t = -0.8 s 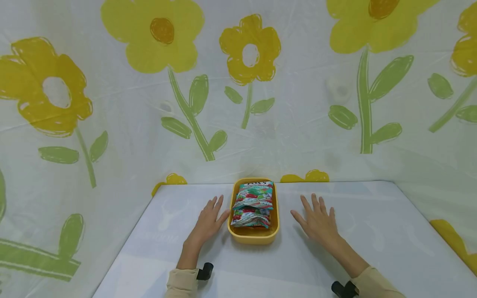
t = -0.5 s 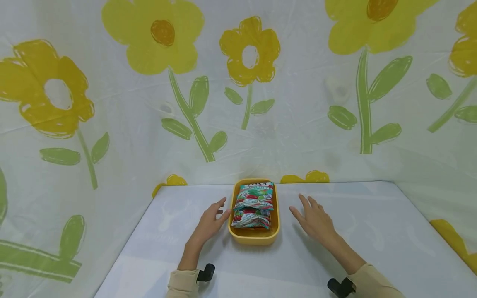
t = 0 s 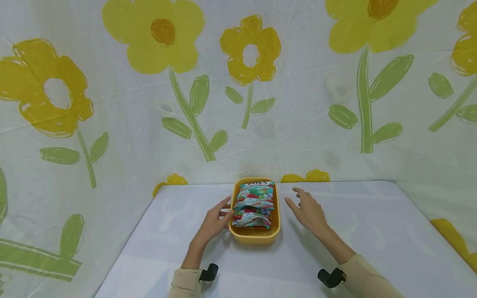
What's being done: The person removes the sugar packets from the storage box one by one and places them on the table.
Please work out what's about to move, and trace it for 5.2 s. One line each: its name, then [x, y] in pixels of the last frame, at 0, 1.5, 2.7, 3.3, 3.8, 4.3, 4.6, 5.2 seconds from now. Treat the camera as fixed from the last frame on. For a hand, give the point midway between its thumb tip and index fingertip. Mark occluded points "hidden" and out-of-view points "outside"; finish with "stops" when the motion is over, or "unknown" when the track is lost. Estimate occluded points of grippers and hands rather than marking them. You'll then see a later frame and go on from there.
right hand: [289, 195] [262, 188] [256, 190] [255, 187] [256, 186] [256, 183] [258, 182] [263, 179]

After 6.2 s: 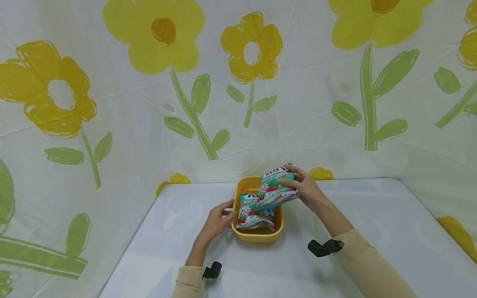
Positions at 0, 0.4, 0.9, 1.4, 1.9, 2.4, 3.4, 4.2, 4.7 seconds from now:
teal Fox's candy packet: [277, 188] [287, 186] [296, 186] [303, 188] [304, 192] [301, 196] [298, 198] [299, 201] [299, 202]
right hand: [282, 173] [291, 171] [301, 172] [309, 173] [309, 178] [303, 183] [300, 186] [301, 193] [303, 197]

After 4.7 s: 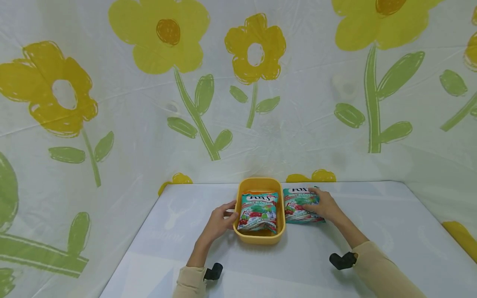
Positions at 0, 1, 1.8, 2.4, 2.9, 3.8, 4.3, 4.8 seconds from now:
right hand: [306, 199] [308, 202] [308, 203] [300, 203] [292, 200] [272, 197] [258, 200] [255, 205]

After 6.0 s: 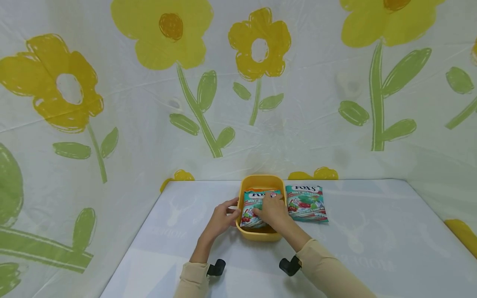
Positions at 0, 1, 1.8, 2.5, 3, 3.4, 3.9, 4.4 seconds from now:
teal Fox's candy packet: [260, 209] [259, 207] [259, 207] [259, 207] [261, 204] [262, 203] [263, 202] [266, 201]
right hand: [260, 206] [257, 196] [257, 193] [260, 196] [262, 192] [264, 190] [265, 188] [270, 186]

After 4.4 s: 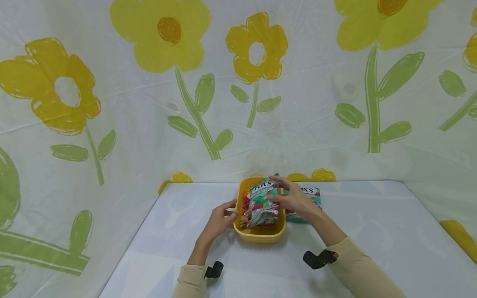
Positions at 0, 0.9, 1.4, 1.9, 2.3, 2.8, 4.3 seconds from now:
teal Fox's candy packet: [264, 203] [278, 198] [290, 195] [302, 194] [311, 194] [323, 196] [340, 204]
right hand: [267, 188] [282, 183] [295, 181] [308, 181] [319, 180] [332, 181] [347, 190]

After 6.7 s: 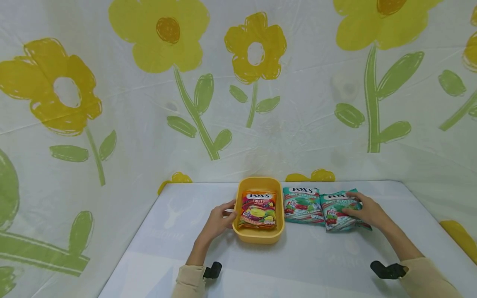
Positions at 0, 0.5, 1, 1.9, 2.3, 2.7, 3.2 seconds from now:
right hand: [345, 203] [346, 204] [346, 204] [346, 204] [345, 204] [339, 203] [327, 200]

